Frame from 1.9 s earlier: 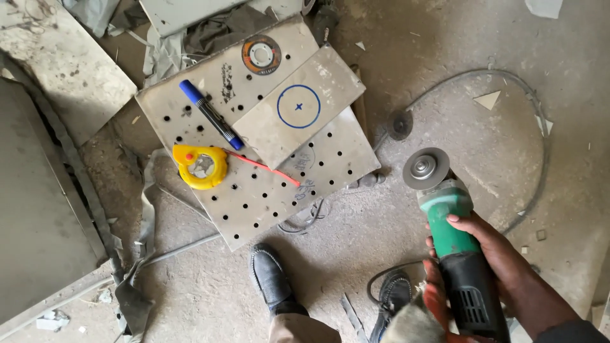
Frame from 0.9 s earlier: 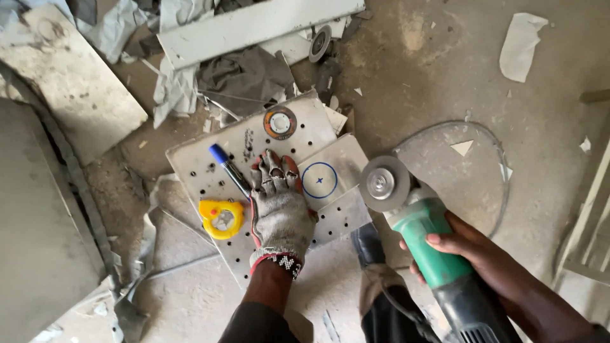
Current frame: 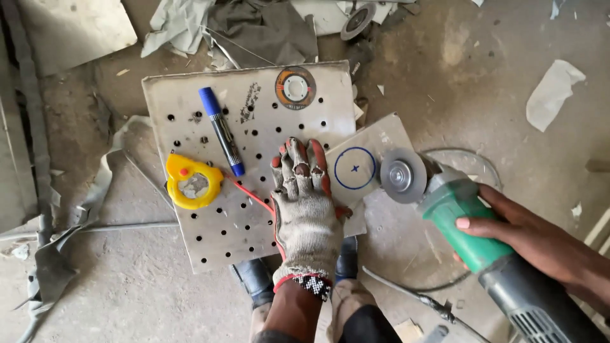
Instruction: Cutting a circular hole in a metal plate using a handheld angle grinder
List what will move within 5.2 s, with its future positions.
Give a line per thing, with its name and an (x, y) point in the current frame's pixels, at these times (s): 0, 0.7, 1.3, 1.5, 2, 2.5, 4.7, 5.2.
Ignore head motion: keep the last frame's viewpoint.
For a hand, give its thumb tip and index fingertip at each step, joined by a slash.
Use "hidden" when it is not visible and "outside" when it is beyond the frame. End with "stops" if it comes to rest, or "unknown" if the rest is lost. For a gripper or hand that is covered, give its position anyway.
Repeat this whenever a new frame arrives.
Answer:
left hand: (348, 205)/(313, 142) (338, 203)/(310, 148) (339, 208)/(309, 146) (338, 203)/(310, 146) (339, 196)/(310, 147) (346, 208)/(308, 147) (284, 196)/(279, 156) (336, 209)/(304, 152)
right hand: (457, 221)/(445, 199) (432, 209)/(423, 176) (430, 212)/(424, 177) (428, 212)/(422, 174) (430, 214)/(424, 175) (427, 218)/(424, 175) (437, 205)/(439, 150) (443, 198)/(442, 142)

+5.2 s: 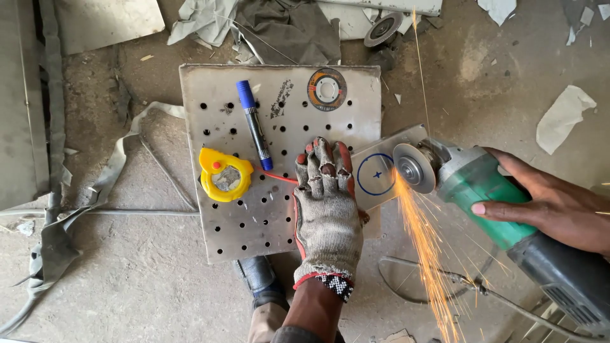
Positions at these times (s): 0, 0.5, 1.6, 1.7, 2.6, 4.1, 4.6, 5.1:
small metal plate with blue circle: (376, 175) (375, 177) (376, 169) (376, 164) (374, 155) stops
left hand: (360, 209)/(338, 148) (338, 200)/(331, 151) (296, 195)/(296, 163) (369, 198)/(334, 148) (372, 202)/(331, 142) (330, 182)/(328, 145) (363, 197)/(330, 145) (306, 189)/(327, 148)
right hand: (477, 203)/(474, 150) (474, 198)/(471, 140) (492, 219)/(472, 191) (493, 224)/(475, 194) (486, 204)/(473, 176) (480, 201)/(480, 163) (468, 190)/(473, 144) (473, 185)/(478, 137)

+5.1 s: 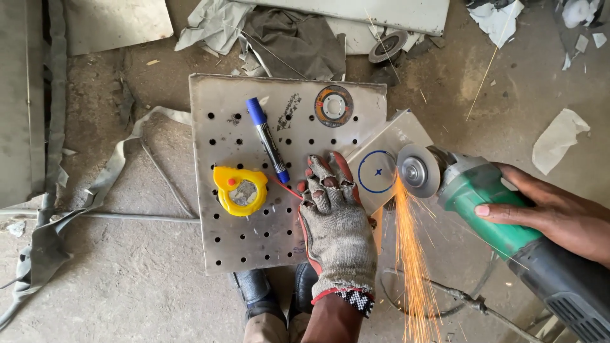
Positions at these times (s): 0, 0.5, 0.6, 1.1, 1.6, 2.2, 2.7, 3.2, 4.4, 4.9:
small metal plate with blue circle: (377, 172) (377, 173) (377, 174) (378, 181) (376, 187) (385, 194) (394, 194) (394, 193) (391, 197) (391, 198)
left hand: (309, 201)/(331, 161) (315, 205)/(331, 163) (303, 206)/(331, 163) (299, 211)/(295, 190) (306, 215)/(333, 169) (309, 205)/(330, 170) (312, 163)/(359, 150) (310, 167)/(325, 139) stops
right hand: (477, 207)/(481, 158) (480, 199)/(486, 144) (478, 198)/(483, 141) (479, 197)/(474, 136) (473, 195)/(470, 125) (511, 208)/(496, 166) (516, 243)/(493, 211) (500, 242)/(483, 207) (498, 230)/(486, 185) (495, 228)/(477, 178)

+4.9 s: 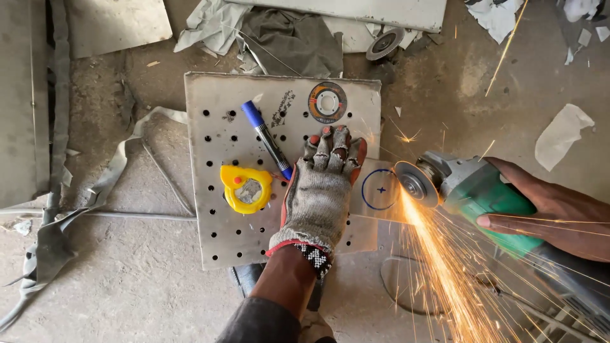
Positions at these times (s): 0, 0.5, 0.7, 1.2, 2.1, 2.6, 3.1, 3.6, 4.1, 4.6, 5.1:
small metal plate with blue circle: (379, 190) (379, 193) (378, 194) (370, 201) (379, 204) (378, 208) (376, 211) (373, 212) (377, 213) (393, 224) (372, 216)
left hand: (300, 159)/(309, 134) (305, 163)/(315, 138) (309, 163)/(351, 142) (338, 178)/(374, 156) (329, 166)/(368, 149) (329, 167)/(371, 148) (329, 172)/(368, 153) (324, 163)/(356, 143) (306, 148)/(323, 127) (320, 152)/(347, 130) (377, 265)/(368, 254)
right hand: (481, 216)/(465, 167) (478, 213)/(476, 150) (473, 216)/(472, 151) (490, 256)/(488, 190) (471, 265)/(468, 203) (473, 260)/(468, 201) (478, 247)/(468, 194) (470, 238)/(469, 176) (480, 240)/(479, 179) (535, 282)/(516, 251) (536, 295)/(519, 258)

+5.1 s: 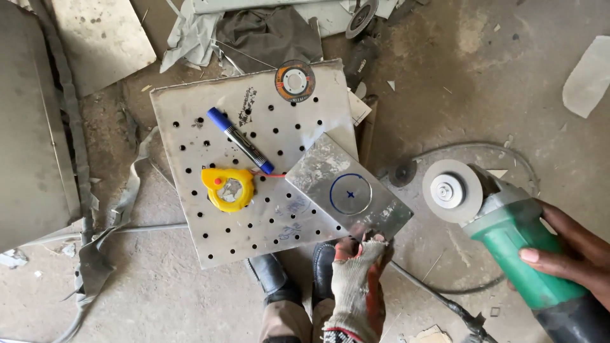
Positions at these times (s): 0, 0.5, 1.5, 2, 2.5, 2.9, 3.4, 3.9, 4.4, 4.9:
small metal plate with blue circle: (350, 193) (336, 200) (334, 200) (330, 201) (327, 202) (331, 203) (331, 203) (331, 200) (311, 185) (324, 183)
left hand: (359, 242)/(351, 233) (346, 239)/(332, 241) (330, 241)/(326, 243) (328, 241)/(329, 244) (322, 239)/(326, 245) (324, 242)/(329, 251) (323, 237)/(325, 257) (307, 246)/(317, 241) (327, 232)/(258, 202) (345, 228)/(267, 208)
right hand: (512, 250)/(498, 214) (469, 240)/(466, 200) (421, 232)/(430, 181) (412, 226)/(420, 167) (413, 222)/(417, 157) (406, 221)/(408, 150) (399, 217)/(398, 141) (426, 216)/(426, 150) (454, 228)/(447, 173) (409, 229)/(407, 174)

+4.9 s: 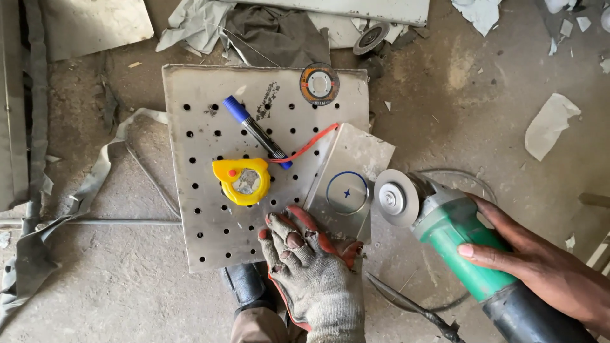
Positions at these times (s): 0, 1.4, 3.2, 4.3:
small metal plate with blue circle: (346, 193) (346, 190) (345, 193) (356, 203)
left hand: (359, 242)/(287, 213) (357, 244)/(292, 206) (355, 246)/(287, 206) (335, 233)/(304, 185)
right hand: (445, 248)/(442, 193) (384, 228)/(407, 164) (440, 209)/(429, 147) (466, 240)/(451, 156)

